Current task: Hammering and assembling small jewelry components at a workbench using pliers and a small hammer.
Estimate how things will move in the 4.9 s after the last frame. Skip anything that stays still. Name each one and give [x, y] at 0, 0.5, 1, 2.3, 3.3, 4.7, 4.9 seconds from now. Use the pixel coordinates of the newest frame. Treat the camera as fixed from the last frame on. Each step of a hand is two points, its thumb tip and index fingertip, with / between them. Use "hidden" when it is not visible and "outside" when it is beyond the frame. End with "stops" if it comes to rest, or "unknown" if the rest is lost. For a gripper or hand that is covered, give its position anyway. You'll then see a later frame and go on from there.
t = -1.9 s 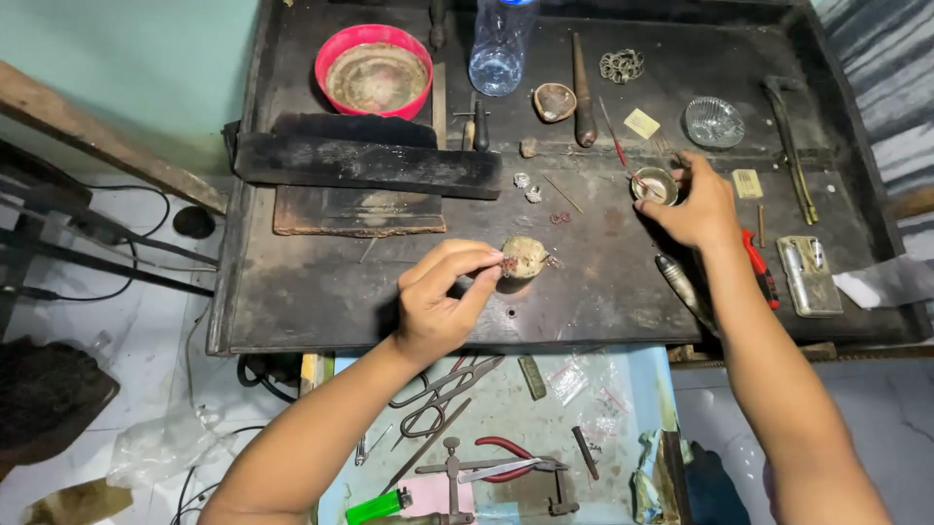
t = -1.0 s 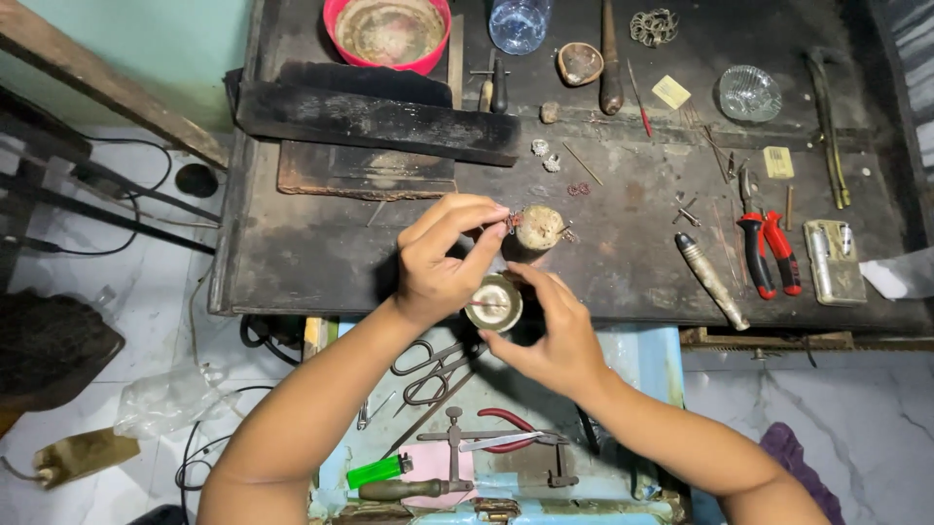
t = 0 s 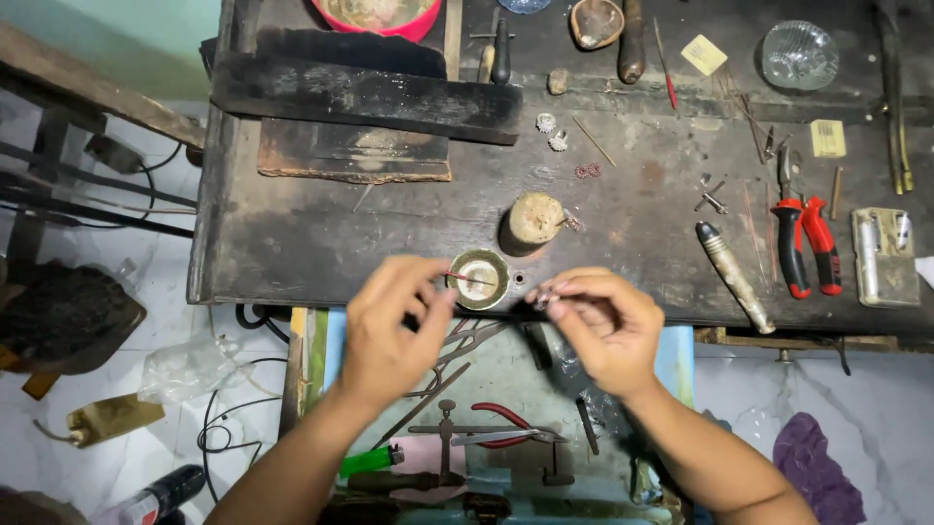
small copper jewelry piece: [543, 298] [550, 279] [539, 276] [534, 275] [532, 277] [546, 279] [555, 280]
thin red-handled pick: [464, 277] [448, 272] [448, 272] [451, 276] [450, 277] [480, 290] [487, 288]
left hand: [445, 289]/[449, 269] [437, 278]/[443, 272] [435, 277]/[441, 276] [439, 282]/[441, 286] [437, 282]/[441, 285] [447, 284]/[449, 296] [449, 282]/[453, 295]
right hand: [552, 301]/[559, 292] [560, 284]/[566, 270] [545, 286]/[551, 267] [536, 289]/[544, 268] [532, 289]/[540, 269] [545, 290]/[547, 267] [550, 292]/[553, 266]

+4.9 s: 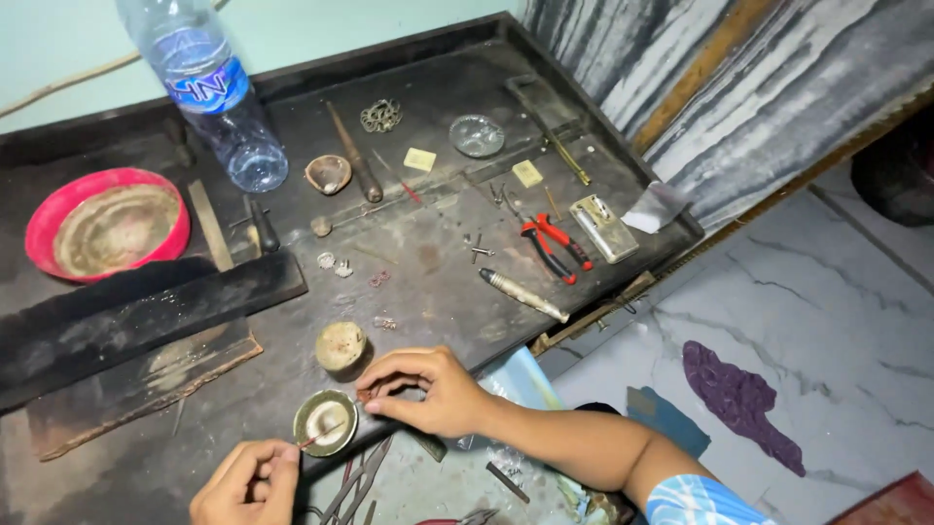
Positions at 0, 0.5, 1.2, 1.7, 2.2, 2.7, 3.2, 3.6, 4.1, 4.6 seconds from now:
small copper jewelry piece: [365, 395] [353, 406] [347, 408] [349, 408] [347, 408] [348, 407] [349, 409] [348, 416] [346, 428] [353, 430]
thin red-handled pick: [311, 440] [295, 451] [286, 451] [286, 444] [290, 450] [288, 450] [290, 451] [286, 466] [288, 469] [299, 468]
left hand: [289, 453]/[298, 462] [278, 456]/[285, 467] [269, 462]/[272, 464] [266, 458]/[271, 459] [274, 459]/[277, 462] [270, 461]/[273, 463] [275, 461]/[277, 464] [268, 474]/[275, 476] [269, 475]/[275, 479] [282, 478]/[287, 476]
right hand: [365, 408]/[356, 385] [355, 417]/[347, 395] [350, 413]/[348, 399] [349, 414]/[347, 399] [349, 414]/[346, 398] [350, 416]/[347, 401] [353, 417]/[348, 402] [348, 423]/[345, 412] [349, 431]/[343, 424] [356, 419]/[350, 424]

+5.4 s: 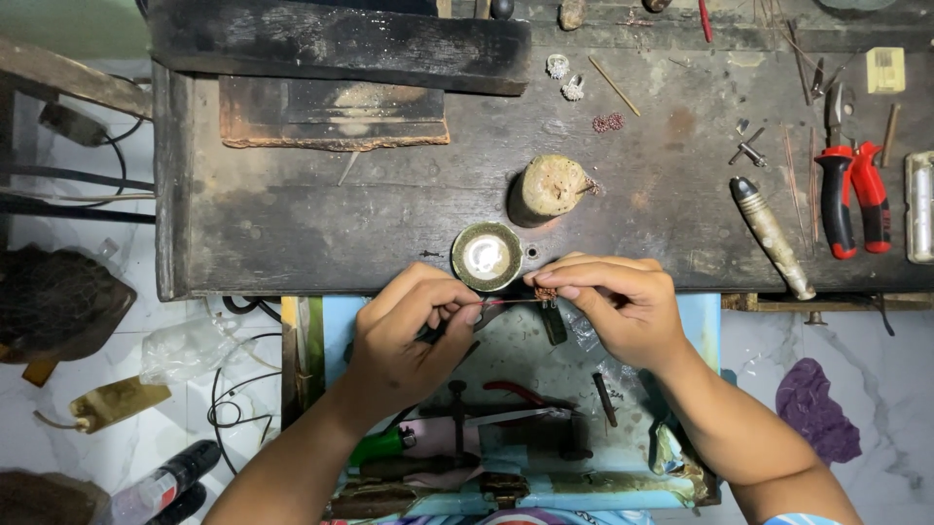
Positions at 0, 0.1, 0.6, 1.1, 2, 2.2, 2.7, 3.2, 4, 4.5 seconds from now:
small copper jewelry piece: [544, 293] [544, 293] [544, 294] [543, 294] [546, 274] [545, 275] [545, 283] [541, 287] stops
thin red-handled pick: [495, 302] [495, 302] [495, 305] [495, 305] [464, 264] [468, 266] [485, 295] stops
left hand: [473, 301]/[478, 303] [476, 302]/[478, 301] [477, 305]/[477, 304] [477, 305]/[477, 304] [446, 265]/[444, 275] [449, 267]/[447, 275] [467, 291]/[470, 299] [472, 294]/[478, 298] stops
right hand: [556, 283]/[544, 284] [558, 283]/[543, 284] [557, 284]/[542, 285] [554, 287]/[539, 288] [550, 267]/[539, 268] [549, 266]/[538, 270] [554, 271]/[541, 277] [553, 279]/[539, 282] stops

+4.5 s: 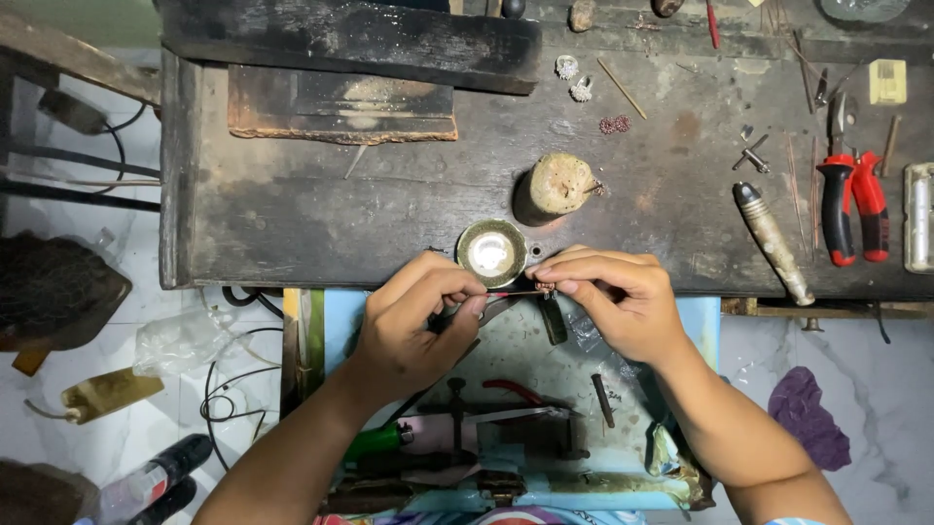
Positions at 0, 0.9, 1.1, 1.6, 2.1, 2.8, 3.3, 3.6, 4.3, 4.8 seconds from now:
thin red-handled pick: [498, 293] [497, 294] [496, 295] [495, 295] [496, 296] [469, 262] [494, 287] [494, 288] [490, 287] [472, 263]
left hand: [482, 291]/[488, 290] [480, 291]/[488, 293] [482, 291]/[487, 293] [482, 291]/[487, 293] [480, 291]/[486, 296] [448, 260]/[451, 268] [476, 284]/[481, 289] [476, 284]/[482, 289] [470, 281]/[473, 292] [447, 262]/[448, 272]
right hand: [556, 276]/[541, 279] [554, 279]/[540, 279] [556, 279]/[541, 279] [553, 276]/[539, 279] [553, 277]/[539, 281] [556, 266]/[547, 264] [553, 276]/[541, 274] [550, 279]/[539, 277] [548, 276]/[539, 274] [549, 262]/[547, 259]

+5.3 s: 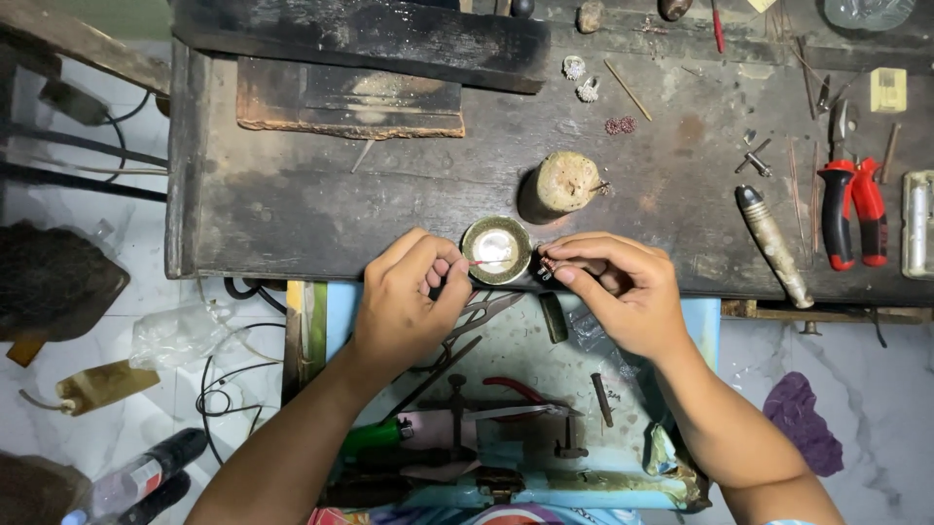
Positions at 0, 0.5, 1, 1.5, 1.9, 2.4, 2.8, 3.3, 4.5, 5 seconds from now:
thin red-handled pick: [479, 262] [484, 271] [499, 285] [501, 285] [501, 286] [501, 287] [480, 273] [476, 256] [475, 261] [488, 279]
left hand: [458, 262]/[458, 271] [467, 267]/[467, 280] [480, 279]/[482, 290] [483, 281]/[485, 289] [484, 281]/[486, 286] [486, 286]/[488, 289] [463, 269]/[466, 277] [455, 256]/[456, 263] [453, 259]/[451, 270] [468, 276]/[471, 289]
right hand: [553, 262]/[551, 257] [551, 266]/[549, 261] [557, 271]/[547, 274] [558, 273]/[544, 273] [557, 275]/[547, 276] [555, 275]/[544, 276] [553, 268]/[546, 266] [568, 259]/[566, 249] [558, 268]/[566, 256] [553, 277]/[564, 262]

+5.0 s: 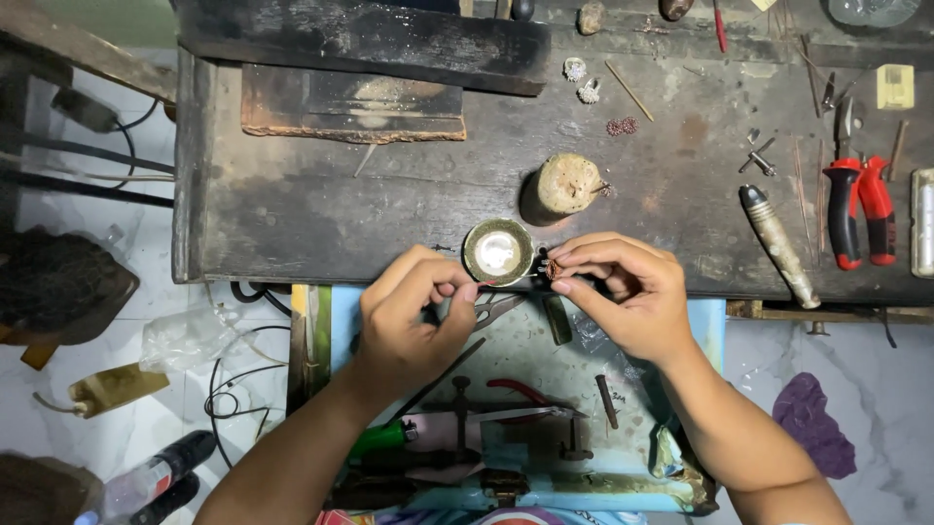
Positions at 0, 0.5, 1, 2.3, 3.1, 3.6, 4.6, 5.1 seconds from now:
small copper jewelry piece: [555, 270] [554, 277] [553, 277] [557, 275] [563, 282] hidden hidden [645, 288]
thin red-handled pick: [489, 283] [496, 285] [497, 284] [499, 287] [472, 289] [453, 259] [426, 245] [447, 266]
left hand: [468, 280]/[471, 294] [477, 283]/[480, 291] [479, 282]/[481, 288] [481, 285]/[487, 290] [454, 283]/[457, 292] [434, 264]/[435, 266] [409, 255]/[405, 249] [429, 272]/[429, 270]
right hand: [554, 280]/[565, 265] [549, 288]/[557, 275] [549, 288]/[556, 275] [551, 285]/[559, 273] [561, 294]/[560, 273] outside unknown

